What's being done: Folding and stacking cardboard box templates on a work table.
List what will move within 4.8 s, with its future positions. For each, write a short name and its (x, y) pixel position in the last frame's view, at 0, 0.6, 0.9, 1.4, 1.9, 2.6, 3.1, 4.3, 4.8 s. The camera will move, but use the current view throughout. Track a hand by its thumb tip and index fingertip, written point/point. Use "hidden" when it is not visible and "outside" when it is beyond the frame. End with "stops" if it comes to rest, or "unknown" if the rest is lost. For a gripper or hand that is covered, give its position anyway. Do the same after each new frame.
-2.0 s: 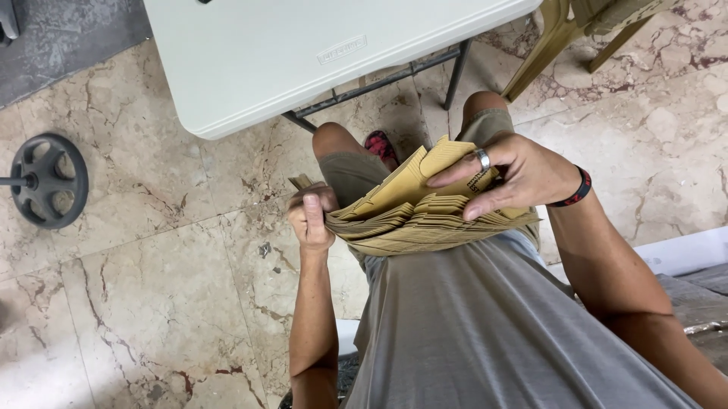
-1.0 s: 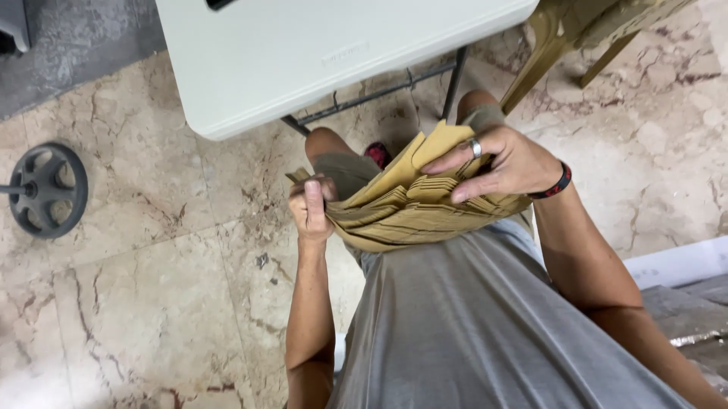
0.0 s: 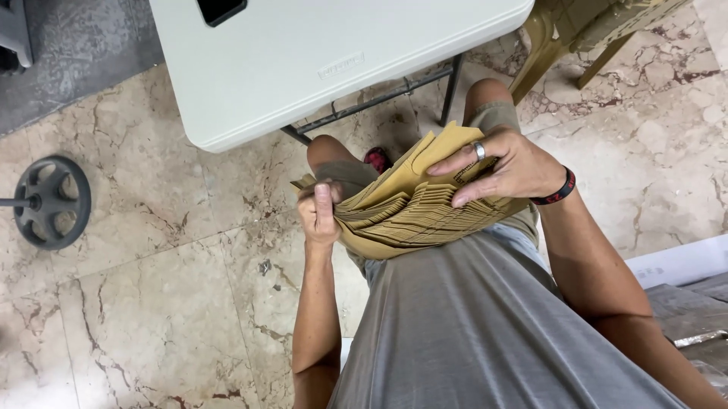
left hand: (320, 187)/(339, 216) (335, 182)/(351, 209) stops
right hand: (459, 207)/(437, 173) (464, 174)/(429, 164) (452, 213)/(428, 162) (453, 197)/(432, 168) (459, 181)/(420, 173) (431, 176)/(418, 165) (436, 219)/(415, 178) (425, 220)/(403, 186) (415, 193)/(393, 195)

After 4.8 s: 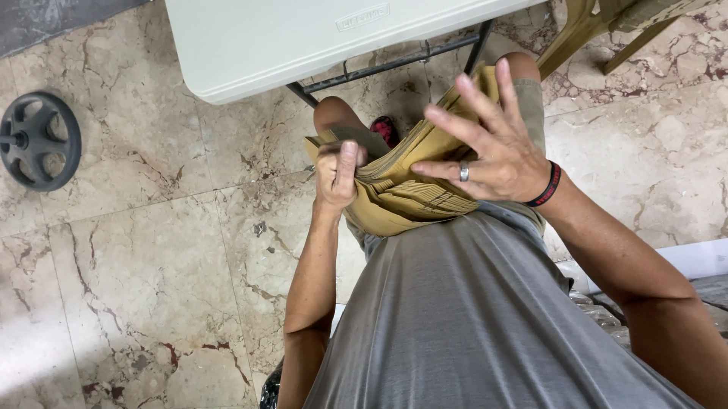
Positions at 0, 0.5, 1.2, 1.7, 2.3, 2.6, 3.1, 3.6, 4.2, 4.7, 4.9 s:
bundle of brown cardboard box templates: (407, 173) (407, 175) (408, 173) (408, 173) (405, 174) (405, 174) (404, 174) (423, 159) (430, 164) (421, 156) (421, 157)
single brown cardboard box template: hidden hidden hidden hidden hidden hidden hidden hidden hidden (413, 152) (394, 139)
left hand: (350, 146)/(350, 178) (350, 146)/(349, 178) (350, 146)/(351, 177) (351, 145)/(349, 177) (350, 145)/(350, 178) (351, 145)/(350, 178) (350, 145)/(349, 178) (380, 83)/(369, 122) (480, 63)/(451, 102) (450, 72)/(450, 83) (416, 74)/(435, 85)
right hand: (432, 165)/(409, 165) (429, 197)/(411, 166) (429, 189)/(412, 165) (429, 187)/(413, 166) (426, 211)/(404, 166) (421, 197)/(404, 167) (415, 176)/(405, 166) (444, 147)/(450, 81) (486, 111)/(485, 95) (472, 131)/(469, 134) (473, 138)/(448, 121)

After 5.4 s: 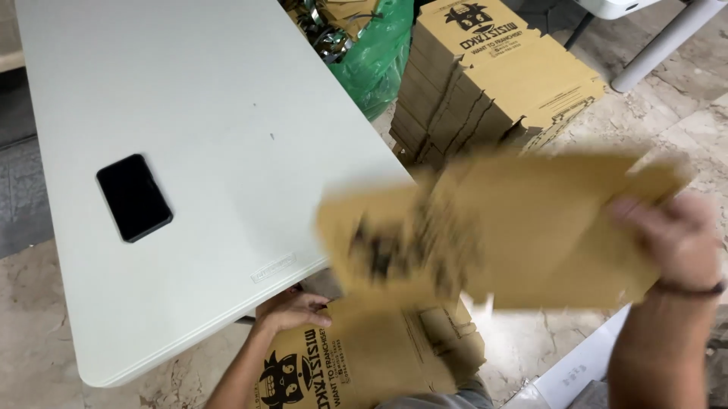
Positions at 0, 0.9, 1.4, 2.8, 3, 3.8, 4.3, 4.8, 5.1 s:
bundle of brown cardboard box templates: (362, 354) (370, 336) (360, 345) (315, 159) (306, 161) (319, 164) (315, 163) stops
single brown cardboard box template: (495, 231) (522, 57) (509, 54) stops
left hand: (331, 326)/(329, 303) (336, 321)/(337, 294) (259, 347)/(232, 354) (206, 237)/(167, 216) (218, 230)/(165, 207) (203, 232)/(139, 215) (225, 233)/(167, 216) stops
right hand: (619, 206)/(622, 199) (581, 93)/(588, 100) (507, 234)/(500, 237) (412, 138)/(426, 98) (398, 138)/(413, 98) (412, 143)/(422, 109) (414, 141)/(423, 108) (417, 126)/(420, 93) (419, 133)/(423, 100)

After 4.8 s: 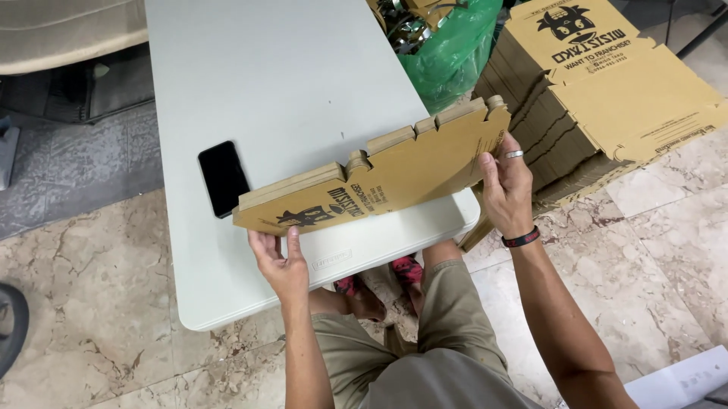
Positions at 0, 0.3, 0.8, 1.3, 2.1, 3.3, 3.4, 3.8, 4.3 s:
bundle of brown cardboard box templates: (375, 176) (376, 175) (387, 169) (379, 147) (366, 148) (358, 154) stops
left hand: (297, 231)/(250, 215) (297, 230)/(251, 213) (300, 233)/(258, 215) (303, 194)/(283, 170) (295, 189)/(291, 186) (290, 243)/(276, 228) stops
right hand: (484, 152)/(493, 120) (485, 157)/(495, 124) (491, 152)/(502, 118) (453, 112)/(460, 95) (431, 117)/(447, 106) (676, 98)/(707, 101) (675, 98)/(707, 101) (668, 102)/(704, 103) (679, 94)/(701, 90)

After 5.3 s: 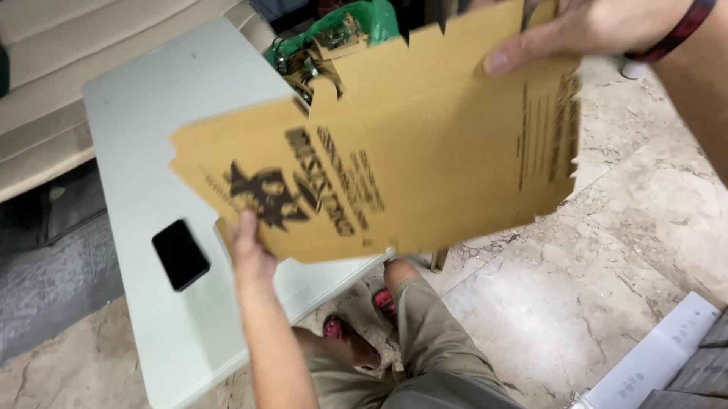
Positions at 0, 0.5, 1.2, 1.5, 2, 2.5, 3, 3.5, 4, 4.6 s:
second bundle of brown cardboard box templates: (392, 153) (399, 373) (390, 365) (386, 365) (383, 367) (385, 365) (384, 364) (386, 363) (386, 354) (382, 359)
single brown cardboard box template: hidden (478, 118) (478, 118) (478, 118) (461, 113) (462, 119) (466, 117) (461, 110) (437, 217) outside
left hand: (266, 198)/(228, 185) outside (329, 391)/(326, 387) (316, 396)/(319, 390) (322, 401)/(302, 405) (323, 400)/(301, 405) (321, 399)/(307, 402) (323, 399)/(314, 399) (332, 381)/(312, 385) (322, 400)/(322, 387)

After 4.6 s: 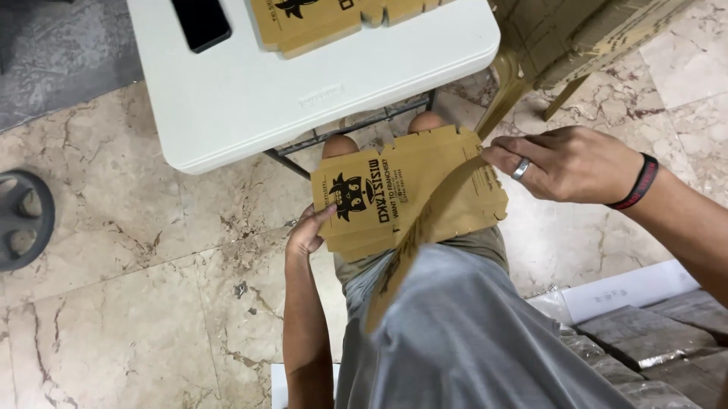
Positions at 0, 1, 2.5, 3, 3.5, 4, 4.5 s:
second bundle of brown cardboard box templates: (404, 191) (401, 220) (415, 84) (374, 4) outside outside outside
single brown cardboard box template: (427, 222) (428, 162) hidden hidden hidden hidden hidden
left hand: (336, 207)/(338, 199) (330, 202)/(333, 196) (287, 167)/(280, 157) (268, 76)/(246, 47) (269, 63)/(193, 15) (262, 63)/(206, 13) (270, 70)/(222, 33)
right hand: (518, 159)/(487, 147) (497, 160)/(479, 158) (540, 68)/(568, 72) outside outside outside outside

